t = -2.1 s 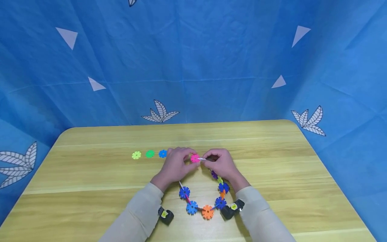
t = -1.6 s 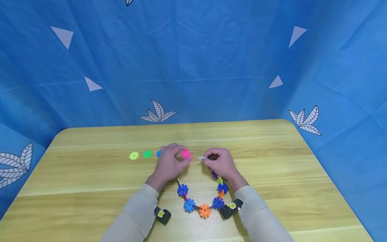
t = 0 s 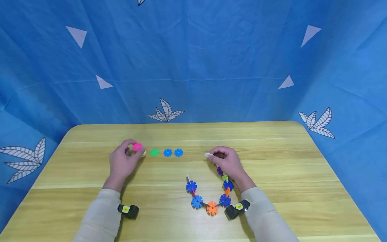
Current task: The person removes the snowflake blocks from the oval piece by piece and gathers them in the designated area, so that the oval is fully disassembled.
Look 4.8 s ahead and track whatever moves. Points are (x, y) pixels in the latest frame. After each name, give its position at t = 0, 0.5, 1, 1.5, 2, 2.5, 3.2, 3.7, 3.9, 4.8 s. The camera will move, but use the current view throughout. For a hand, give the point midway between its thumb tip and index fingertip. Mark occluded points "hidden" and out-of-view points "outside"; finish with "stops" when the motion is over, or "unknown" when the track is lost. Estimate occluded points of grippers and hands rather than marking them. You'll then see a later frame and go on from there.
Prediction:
pink snowflake block: (137, 147) (127, 151) stops
brown snowflake block: hidden hidden hidden hidden (216, 154) (212, 156) (210, 158) stops
left hand: (143, 146) (133, 149) (132, 151) (132, 151) (131, 146) (148, 143) (182, 148) (203, 157) stops

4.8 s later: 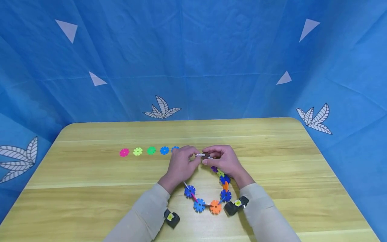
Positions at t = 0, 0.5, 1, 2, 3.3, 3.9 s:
white snowflake block: (200, 155) (199, 155) (195, 152) (145, 151) (131, 159) (121, 161)
left hand: (201, 157) (201, 157) (194, 152) (149, 152) (134, 160) (123, 162)

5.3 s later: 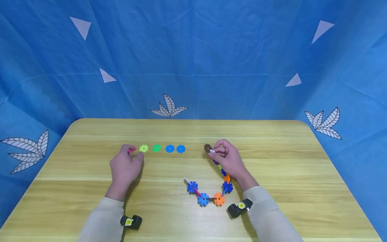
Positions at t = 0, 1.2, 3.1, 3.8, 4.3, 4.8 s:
brown snowflake block: (207, 148) (200, 149) (185, 149) (197, 155) (197, 158) (171, 145)
white snowflake block: (212, 152) (206, 154) (193, 152) (205, 158) (206, 158) (209, 155)
left hand: (141, 150) (177, 148) (192, 150) (202, 156) (203, 159) (178, 148)
right hand: (213, 151) (208, 155) (209, 159) (206, 160) (206, 161) (209, 158)

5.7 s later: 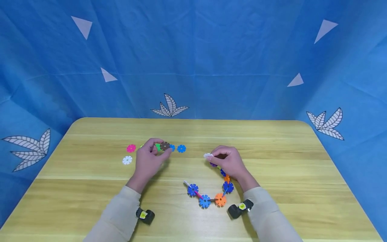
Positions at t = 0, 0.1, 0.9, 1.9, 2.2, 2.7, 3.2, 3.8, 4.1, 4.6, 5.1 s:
brown snowflake block: (164, 146) (161, 147) (146, 153) (141, 159) stops
white snowflake block: (208, 156) (208, 156) (208, 156) (208, 156) (208, 156) (208, 156) (207, 156) (207, 150) (201, 149) (188, 148) (174, 147)
left hand: (170, 146) (167, 146) (152, 153) (146, 159) stops
right hand: (208, 158) (208, 158) (209, 158) (209, 158) (209, 158) (209, 158) (209, 158) (208, 152) (203, 150) (190, 147) (177, 147)

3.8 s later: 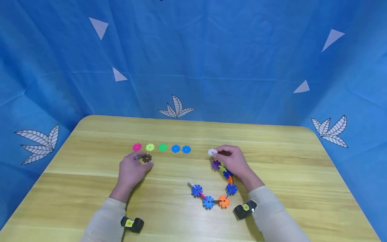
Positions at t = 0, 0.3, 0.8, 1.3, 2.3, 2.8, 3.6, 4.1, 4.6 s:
white snowflake block: (212, 152) (206, 150) (193, 148) (180, 147) (163, 157) stops
right hand: (213, 154) (208, 152) (196, 148) (183, 147) (166, 156) (166, 156) (184, 152) (209, 155) (218, 168)

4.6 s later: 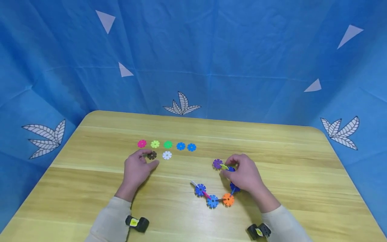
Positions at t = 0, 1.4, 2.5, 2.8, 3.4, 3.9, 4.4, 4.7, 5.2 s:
purple snowflake block: (217, 164) (210, 167) (209, 170) (208, 171) (205, 169) (186, 162) (179, 155) stops
left hand: (157, 156) (209, 165) (214, 172) (214, 172) (210, 169) (193, 162) (184, 154) stops
right hand: (224, 168) (218, 169) (218, 173) (218, 173) (219, 172) stops

